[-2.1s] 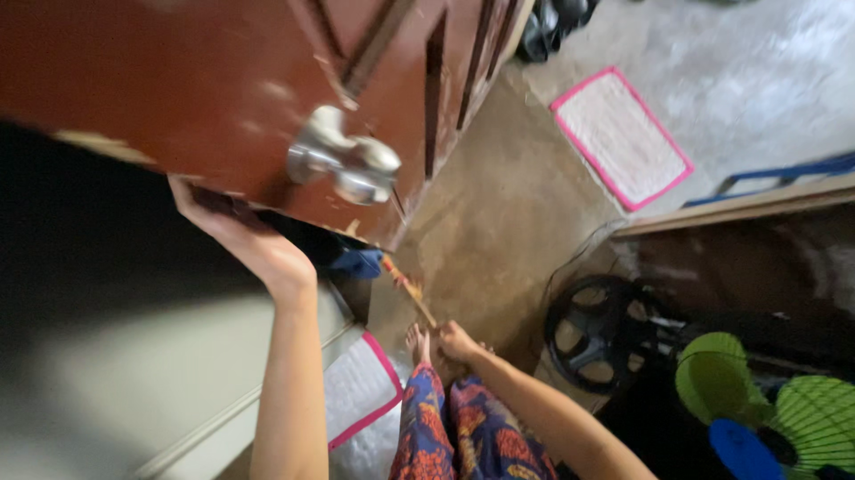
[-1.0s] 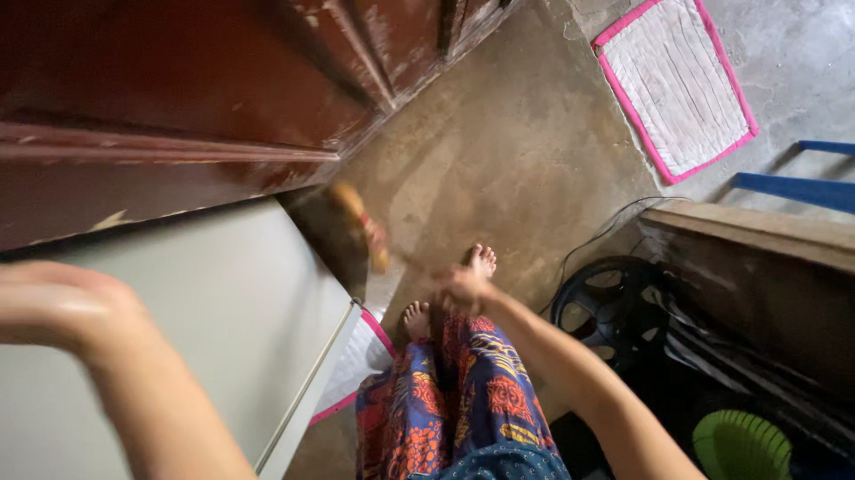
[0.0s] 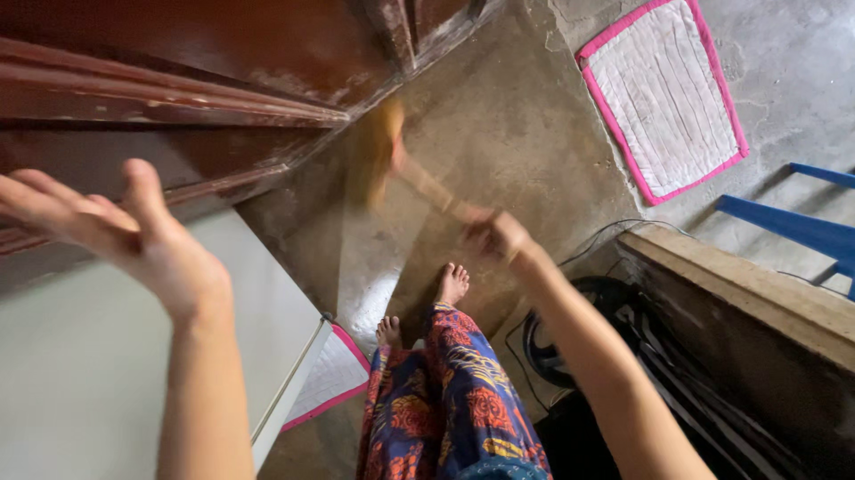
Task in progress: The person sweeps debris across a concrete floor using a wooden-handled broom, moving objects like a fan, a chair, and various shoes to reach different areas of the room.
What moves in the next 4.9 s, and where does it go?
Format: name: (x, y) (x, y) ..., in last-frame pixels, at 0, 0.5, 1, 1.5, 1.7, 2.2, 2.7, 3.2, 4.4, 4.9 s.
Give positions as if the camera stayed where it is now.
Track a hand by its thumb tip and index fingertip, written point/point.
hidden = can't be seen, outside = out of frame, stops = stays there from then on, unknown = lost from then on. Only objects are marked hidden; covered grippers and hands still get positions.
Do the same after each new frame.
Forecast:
wooden-handled broom: (407, 171) (534, 82) (354, 235) (579, 152) (675, 108) (626, 84) (589, 213) (625, 250) (755, 215) (726, 314)
reddish-brown wooden door: (187, 93) (220, 86) (208, 79) (209, 69) (212, 59) outside stops
left hand: (152, 206)/(28, 204) (171, 156)/(64, 165) (181, 140)/(41, 150) (279, 120)/(158, 124) (388, 128)/(307, 92) (472, 67)/outside (562, 119)/(576, 64) (579, 165)/(595, 126) (643, 308)/(690, 311) (651, 382)/(689, 407)
right hand: (477, 221)/(469, 220) (580, 150)/(569, 148) (407, 335)/(402, 328) (631, 238)/(622, 224) (628, 213)/(636, 206) (609, 177)/(609, 165) (593, 284)/(585, 284) (569, 280)/(570, 282) (671, 321)/(667, 302) outside

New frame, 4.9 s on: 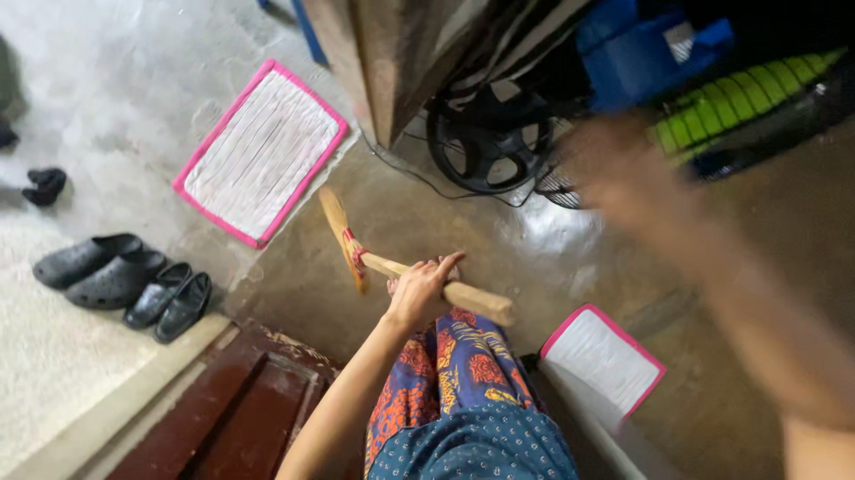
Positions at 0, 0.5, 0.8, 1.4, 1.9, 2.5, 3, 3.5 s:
wooden-handled broom: (377, 263) (399, 252) (412, 257) (448, 268) (484, 258) (545, 256) (568, 261) (580, 244)
blue stand fan with green blades: (628, 87) (617, 101) (612, 108) (641, 161) (707, 235) (716, 327) (709, 342) (707, 347)
left hand: (449, 297)/(462, 255) (475, 286)/(484, 246) (481, 290)/(493, 244) (520, 300)/(533, 256) (557, 303)/(577, 262) (598, 311)/(622, 287) (613, 318)/(641, 292) (622, 315)/(658, 287)

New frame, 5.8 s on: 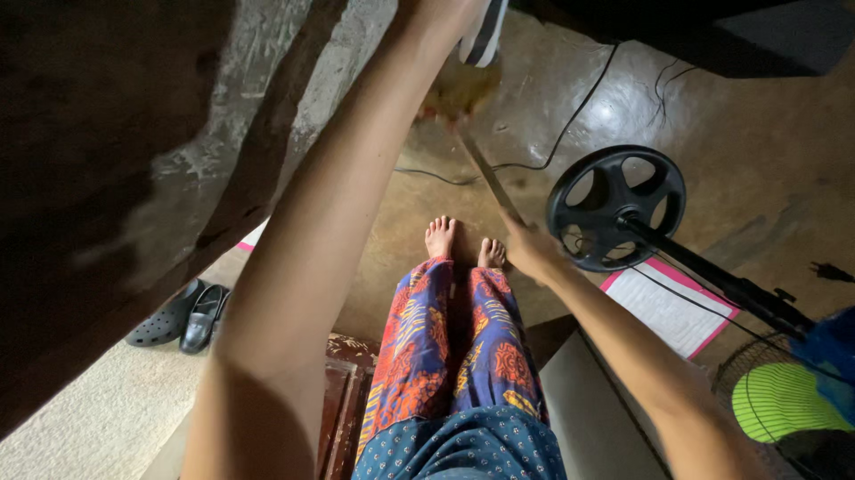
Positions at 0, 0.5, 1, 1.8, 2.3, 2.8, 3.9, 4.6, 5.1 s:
wooden-handled broom: (470, 147) (491, 174) (568, 145) (534, 292) (435, 221) (331, 262) (284, 290) (481, 337) (468, 327)
blue stand fan with green blades: (775, 313) (775, 313) (775, 313) (775, 313) (775, 313) (775, 313) (775, 313) (814, 331) (795, 302)
black-and-white striped curtain: hidden (480, 32) (454, 46) hidden hidden (462, 41) stops
right hand: (516, 240)/(503, 206) (491, 212)/(497, 188) (572, 254)/(586, 224) (554, 392)/(564, 360) (448, 302)/(450, 273) (402, 378)/(404, 346) (359, 341)/(353, 318) outside outside

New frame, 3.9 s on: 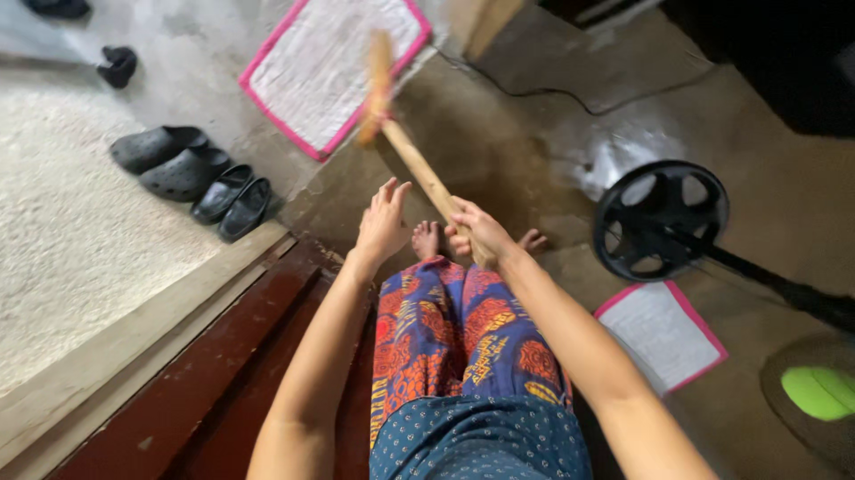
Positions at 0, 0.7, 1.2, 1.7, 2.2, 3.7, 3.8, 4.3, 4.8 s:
wooden-handled broom: (398, 139) (627, 218) (599, 216) (577, 202) (557, 168) (490, 109) (499, 107) (585, 104) (706, 182)
blue stand fan with green blades: (795, 300) outside (835, 332) (842, 298) (844, 270) (743, 203) stops
black power cord: (581, 104) (581, 104) (581, 104) (581, 104) (581, 104) (573, 92) (600, 88) (786, 108) outside
left hand: (407, 221)/(406, 185) (670, 286)/(710, 249) (651, 274)/(674, 246) (632, 250)/(654, 225) (621, 223)/(640, 198) (542, 117)/(547, 83) (554, 123)/(564, 87) (643, 169)/(672, 137) (745, 268)/(826, 231)
right hand: (455, 216)/(448, 199) outside outside outside outside (569, 115)/(571, 106) (594, 123)/(597, 102) (776, 132)/(777, 118) outside

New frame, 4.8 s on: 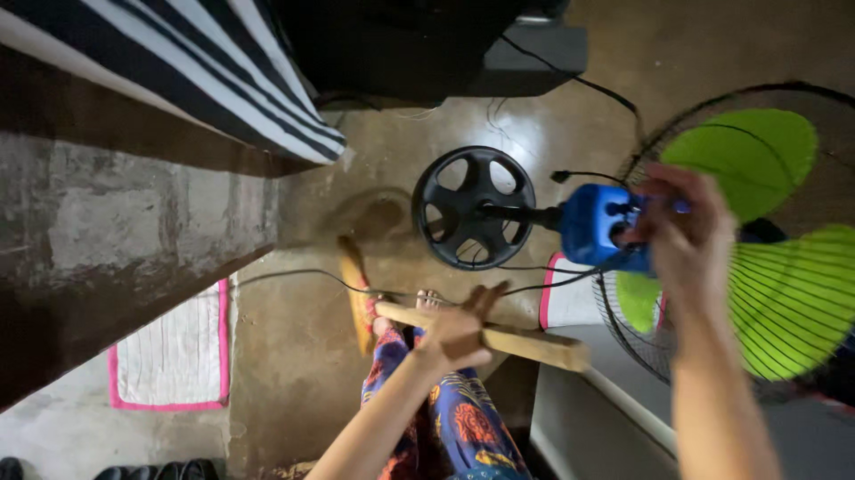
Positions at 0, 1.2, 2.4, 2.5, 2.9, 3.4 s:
wooden-handled broom: (398, 313) (448, 332) (274, 338) (279, 330) (272, 334) (304, 395)
blue stand fan with green blades: (608, 229) (616, 231) (361, 109) (347, 104) (349, 114) (327, 181)
black power cord: (534, 287) (572, 315) (349, 236) (344, 232) (346, 231) hidden
left hand: (484, 346)/(507, 278) (533, 350)/(547, 296) (367, 307)/(339, 247) (366, 302)/(342, 244) (359, 308)/(336, 251) (428, 344)/(414, 321)
right hand: (657, 206)/(653, 177) (697, 275)/(682, 251) (385, 100)/(382, 67) (372, 98)/(367, 61) (379, 109)/(366, 67) (423, 417)/(380, 363)

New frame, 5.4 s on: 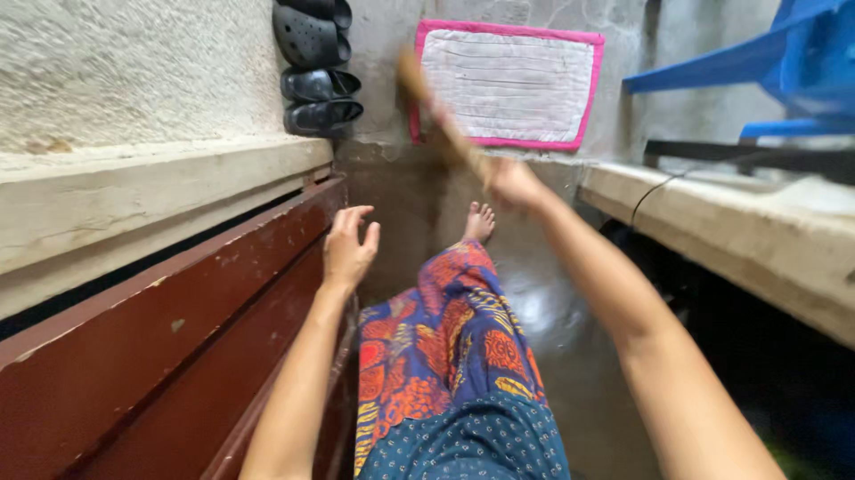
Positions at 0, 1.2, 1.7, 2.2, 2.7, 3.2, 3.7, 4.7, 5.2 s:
wooden-handled broom: (448, 129) (529, 62) (408, 105) (417, 11) outside (429, 96) (457, 37) outside (559, 104)
left hand: (378, 226)/(371, 210) (385, 122)/(382, 107) (336, 125)/(333, 113) (313, 126)/(310, 114) (317, 124)/(315, 112) (323, 119)/(321, 107) (352, 118)/(351, 107) (367, 118)/(366, 106) (417, 101)/(415, 90)
right hand: (487, 185)/(490, 180) (576, 121)/(575, 120) (480, 172)/(478, 163) (458, 116)/(462, 99) (446, 35)/(444, 25) (503, 126)/(499, 118) (532, 140)/(532, 125) (573, 91)/(575, 76) (638, 138)/(627, 132)

